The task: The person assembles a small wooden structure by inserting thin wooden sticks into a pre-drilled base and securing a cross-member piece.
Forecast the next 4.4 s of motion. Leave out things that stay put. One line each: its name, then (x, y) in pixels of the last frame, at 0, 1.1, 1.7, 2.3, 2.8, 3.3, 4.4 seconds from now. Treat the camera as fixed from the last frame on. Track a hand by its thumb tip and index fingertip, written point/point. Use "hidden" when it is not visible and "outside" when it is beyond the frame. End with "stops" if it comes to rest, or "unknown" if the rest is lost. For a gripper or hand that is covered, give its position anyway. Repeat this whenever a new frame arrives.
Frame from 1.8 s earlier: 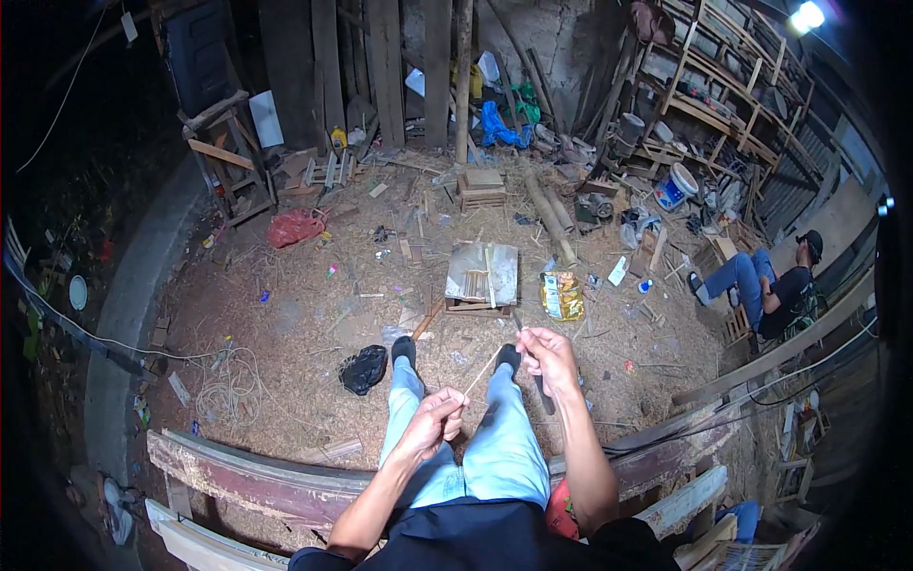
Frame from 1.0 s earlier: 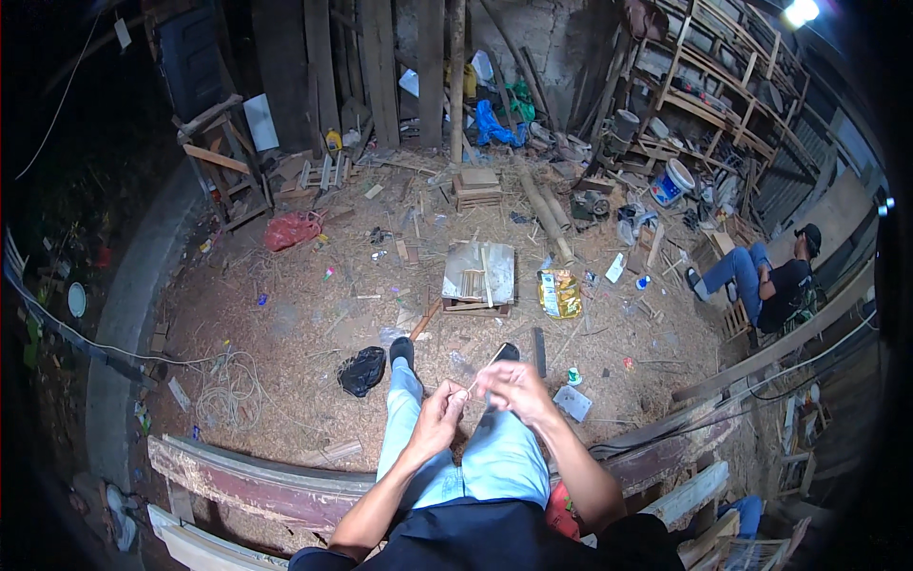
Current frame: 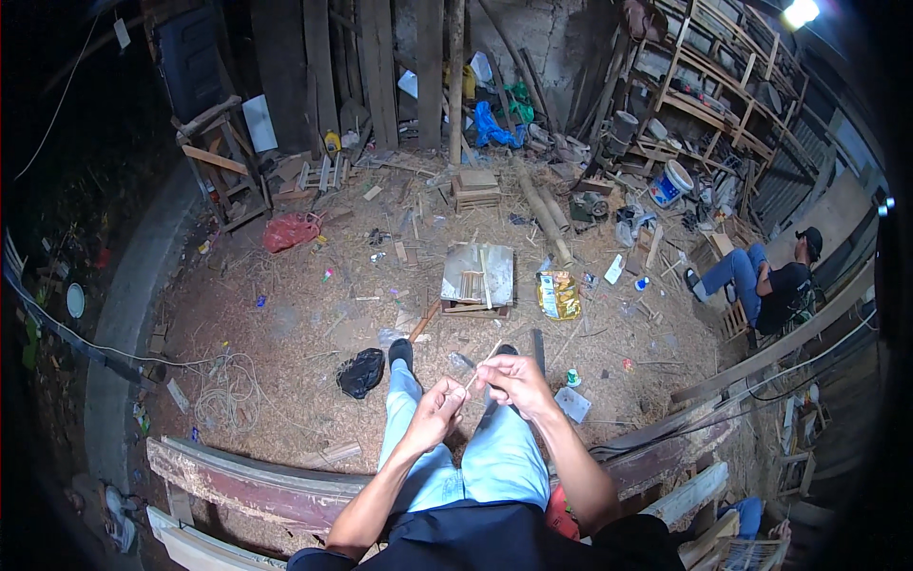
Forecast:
dark metal carving knife: (492, 380) (521, 365) (508, 369) (497, 376) (518, 368) (506, 368) (501, 369)
right hand: (481, 372)/(475, 374) (511, 343)/(503, 343) (489, 363)/(484, 366) (483, 368)/(477, 370) (502, 356)/(494, 349) (490, 362)/(483, 363) (491, 358)/(483, 353)

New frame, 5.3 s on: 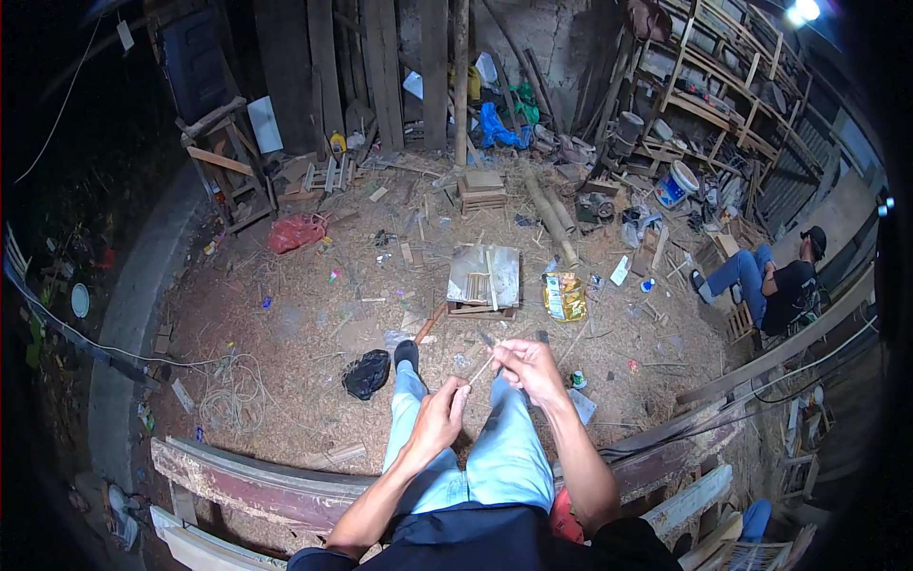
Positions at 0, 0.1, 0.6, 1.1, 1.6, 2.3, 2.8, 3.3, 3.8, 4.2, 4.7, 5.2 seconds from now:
thin wooden stick: (482, 367) (486, 358) (483, 360) (485, 363) (482, 358) (484, 364) (483, 360) (487, 359) (485, 360) (466, 363) (448, 356) (441, 354)
dark metal carving knife: (509, 364) (487, 383) (494, 374) (528, 365) (512, 370) (508, 367) (494, 374) (496, 377) (527, 360) (522, 353) (506, 400) (482, 419)
left hand: (467, 389)/(465, 387) (465, 388)/(463, 385) (464, 389)/(462, 389) (465, 390)/(461, 390) (464, 386)/(461, 385) (465, 390)/(460, 391) (463, 388)/(459, 390) (466, 388)/(463, 386) (460, 388)/(455, 387) (443, 383)/(441, 383) (424, 375)/(416, 360) (457, 389)/(448, 378)
right hand: (494, 354)/(488, 356) (484, 366)/(478, 367) (490, 356)/(482, 359) (521, 335)/(512, 333) (488, 360)/(479, 360) (492, 357)/(484, 360) (491, 354)/(484, 355) (486, 366)/(478, 359) (518, 334)/(512, 336) (499, 353)/(503, 341) (491, 374)/(489, 379) (469, 397)/(463, 403)

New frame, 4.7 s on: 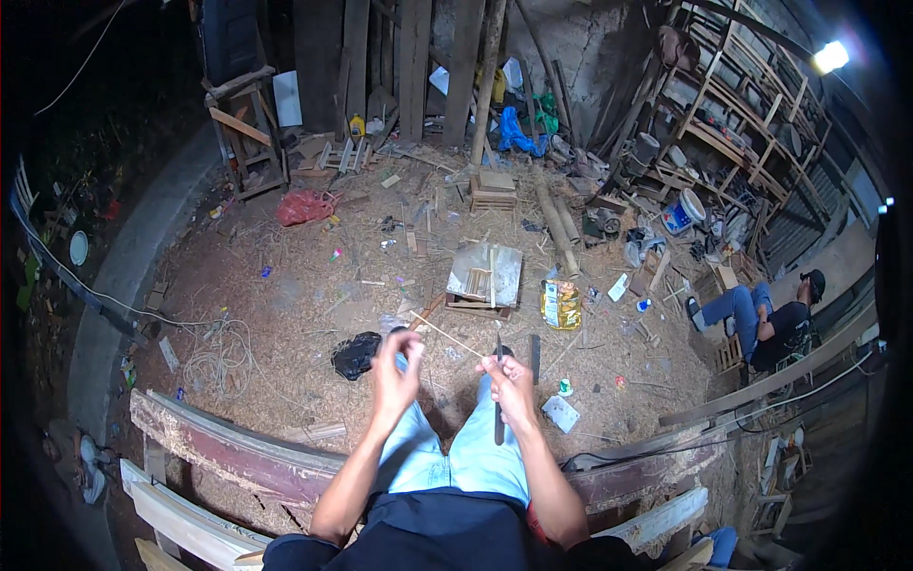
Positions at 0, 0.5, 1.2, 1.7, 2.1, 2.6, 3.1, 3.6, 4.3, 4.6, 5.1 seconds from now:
thin wooden stick: (448, 337) (441, 335) (478, 345) (495, 347) (495, 344) (494, 347) (493, 346) (493, 348) (495, 349) (501, 344) (502, 343)
dark metal carving knife: (499, 388) (474, 404) (488, 364) (500, 368) (496, 367) (519, 362) (521, 358) (516, 362) (515, 362) (492, 364) (507, 362)
left hand: (423, 351)/(417, 336) (453, 371)/(445, 360) (452, 392)/(452, 386) (461, 384)/(459, 380) (458, 383)/(456, 379) (452, 384)/(453, 376) (455, 381)/(454, 377) (455, 383)/(454, 380) (457, 385)/(455, 382) (461, 382)/(459, 379) (464, 381)/(462, 378)
right hand: (488, 360)/(485, 365) (464, 381)/(457, 386) (480, 353)/(473, 351) (484, 361)/(479, 362) (493, 352)/(486, 354) (502, 346)/(495, 346) (507, 341)/(501, 343) (501, 349)/(494, 350) (495, 352)/(489, 352) (488, 357)/(481, 357) (494, 351)/(488, 355)

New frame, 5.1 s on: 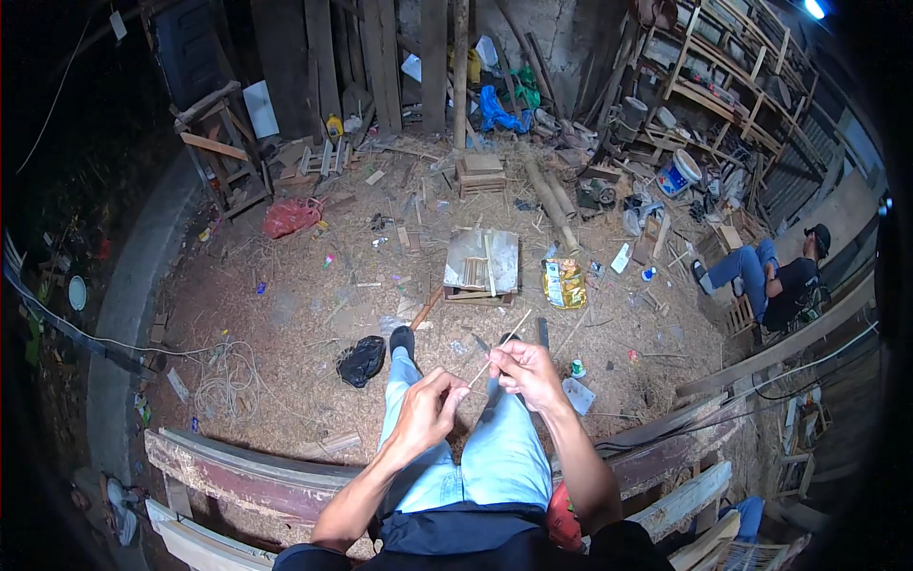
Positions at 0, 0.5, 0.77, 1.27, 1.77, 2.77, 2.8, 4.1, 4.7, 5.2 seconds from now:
thin wooden stick: (499, 348) (495, 351) (490, 357) (494, 367) (495, 349) (496, 353) (496, 351) (480, 354) (493, 342) (494, 341)
dark metal carving knife: (506, 367) (502, 367) (513, 363) (530, 352) (486, 384) (492, 379) (491, 375) (532, 356) (480, 377) (489, 373)
left hand: (462, 393)/(460, 390) (459, 394)/(457, 390) (456, 397)/(453, 395) (463, 398)/(461, 396) (461, 397)/(462, 395) (459, 395)/(460, 391) (459, 394)/(460, 389) (442, 392)/(441, 386) (460, 386)/(457, 381) (462, 388)/(460, 384)
right hand: (491, 358)/(486, 361) (489, 358)/(483, 363) (500, 346)/(494, 350) (522, 332)/(515, 338) (475, 377)/(472, 381) (485, 367)/(482, 370) (484, 367)/(480, 370) (527, 326)/(523, 330) (476, 365)/(471, 369) (485, 356)/(481, 363)

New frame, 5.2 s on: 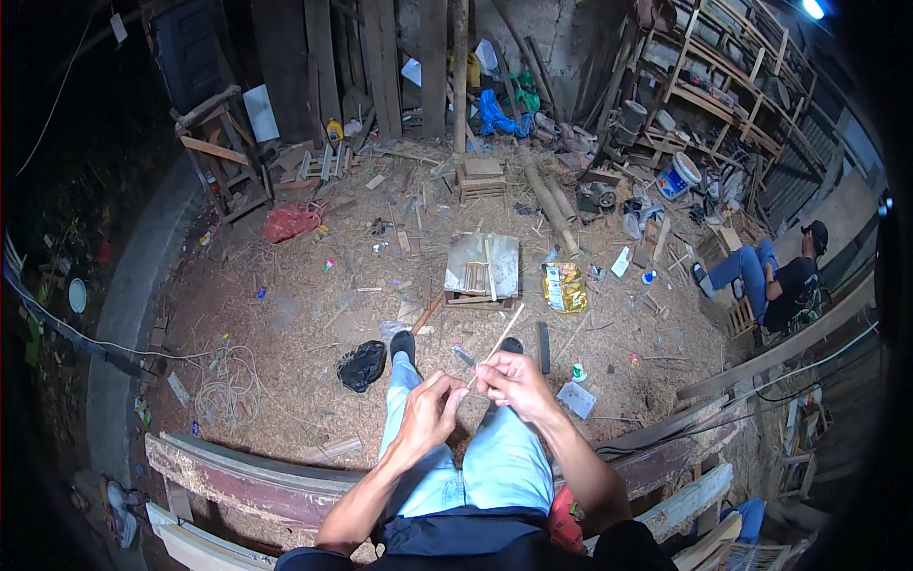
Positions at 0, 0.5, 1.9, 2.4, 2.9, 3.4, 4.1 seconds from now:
thin wooden stick: (496, 345) (496, 346) (498, 352) (482, 366) (490, 370) (489, 371) (480, 373)
dark metal carving knife: (492, 377) (487, 383) (503, 376) (506, 361) (519, 371) (508, 376) (502, 381)
left hand: (465, 392)/(463, 388) (464, 394)/(460, 391) (460, 393)/(456, 390) (449, 408)/(451, 404) (474, 396)/(470, 397) (471, 394)/(469, 398) (461, 397)/(458, 396)

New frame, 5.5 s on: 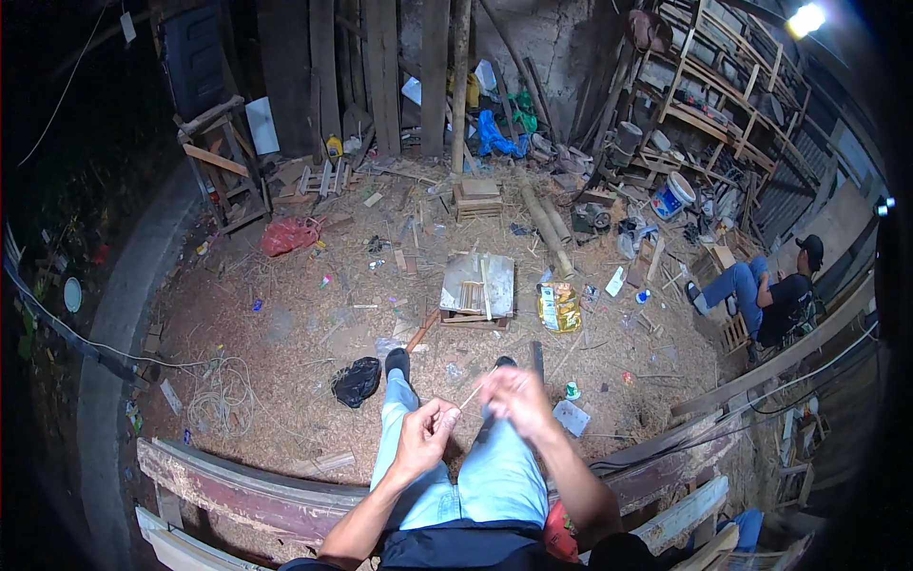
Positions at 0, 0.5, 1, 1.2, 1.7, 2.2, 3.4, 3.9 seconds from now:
thin wooden stick: (469, 397) (471, 395) (475, 391) (468, 383) (467, 380) (470, 381) (479, 377) (458, 372)
dark metal carving knife: (499, 394) (496, 386) (507, 387) (520, 375) (513, 371) (512, 379) (486, 393) (506, 394)
left hand: (456, 412)/(456, 417) (455, 411)/(457, 416) (453, 412)/(456, 417) (451, 409)/(456, 415) (449, 407)/(454, 410) (450, 408)/(454, 407) (455, 403)/(452, 401) (420, 377)/(423, 380)
right hand: (491, 375)/(484, 377) (484, 379)/(476, 381) (497, 371)/(491, 374) (510, 360)/(502, 358) (497, 369)/(494, 367) (501, 374)/(493, 361) (479, 388)/(472, 388) (501, 372)/(490, 366)

